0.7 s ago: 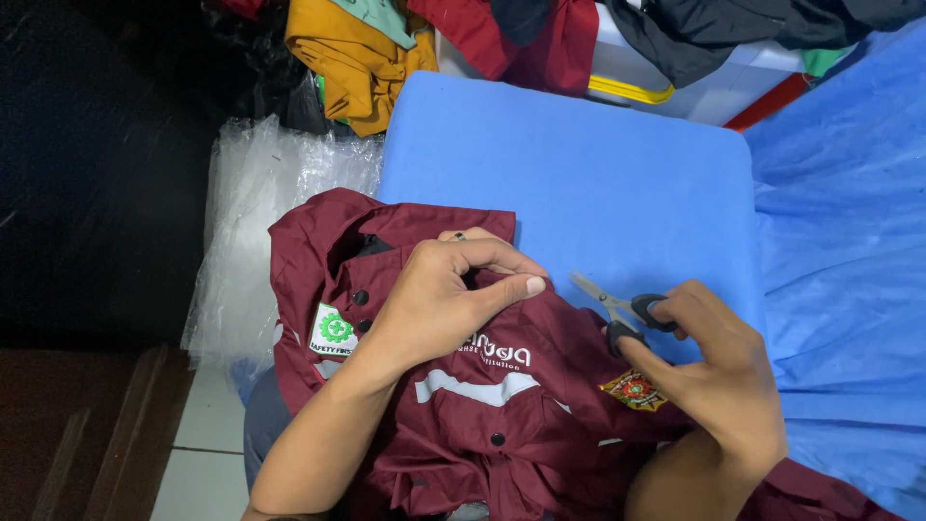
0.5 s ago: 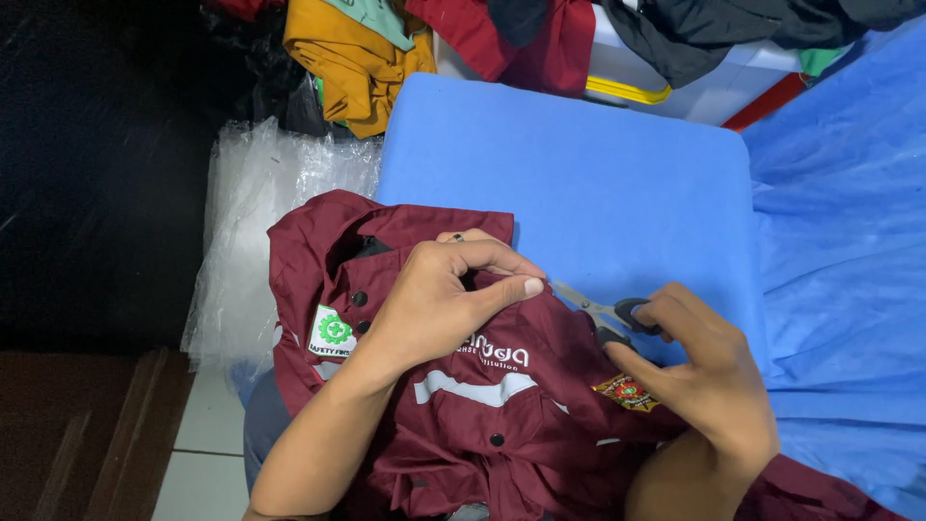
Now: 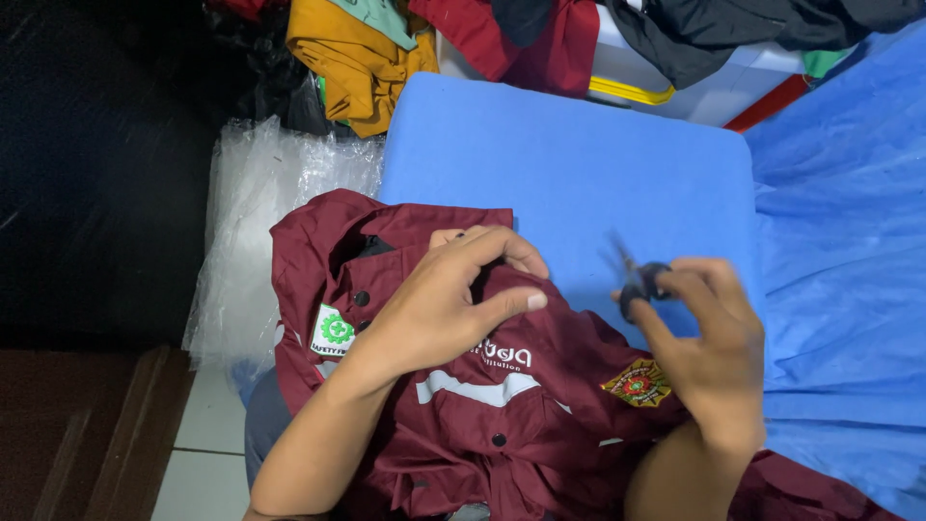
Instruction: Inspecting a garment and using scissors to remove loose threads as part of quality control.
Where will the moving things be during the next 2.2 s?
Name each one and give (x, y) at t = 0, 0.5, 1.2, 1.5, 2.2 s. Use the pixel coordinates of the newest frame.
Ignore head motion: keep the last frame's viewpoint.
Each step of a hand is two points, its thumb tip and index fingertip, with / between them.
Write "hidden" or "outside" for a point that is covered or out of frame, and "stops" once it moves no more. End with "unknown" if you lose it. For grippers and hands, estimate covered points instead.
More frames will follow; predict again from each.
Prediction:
small gray-handled scissors: (634, 276) (620, 257) (618, 250) (618, 250) hidden
maroon uniform shirt: (479, 384) (480, 382) (480, 368) (480, 364) (439, 332)
left hand: (544, 299)/(545, 281) (511, 241)/(489, 204) (409, 179)/(402, 216) (404, 175)/(399, 203) (242, 135)/(251, 168)
right hand: (630, 294)/(651, 283) (642, 274)/(642, 257) (668, 290)/(665, 297) (656, 281)/(651, 282) (636, 267)/(635, 262)

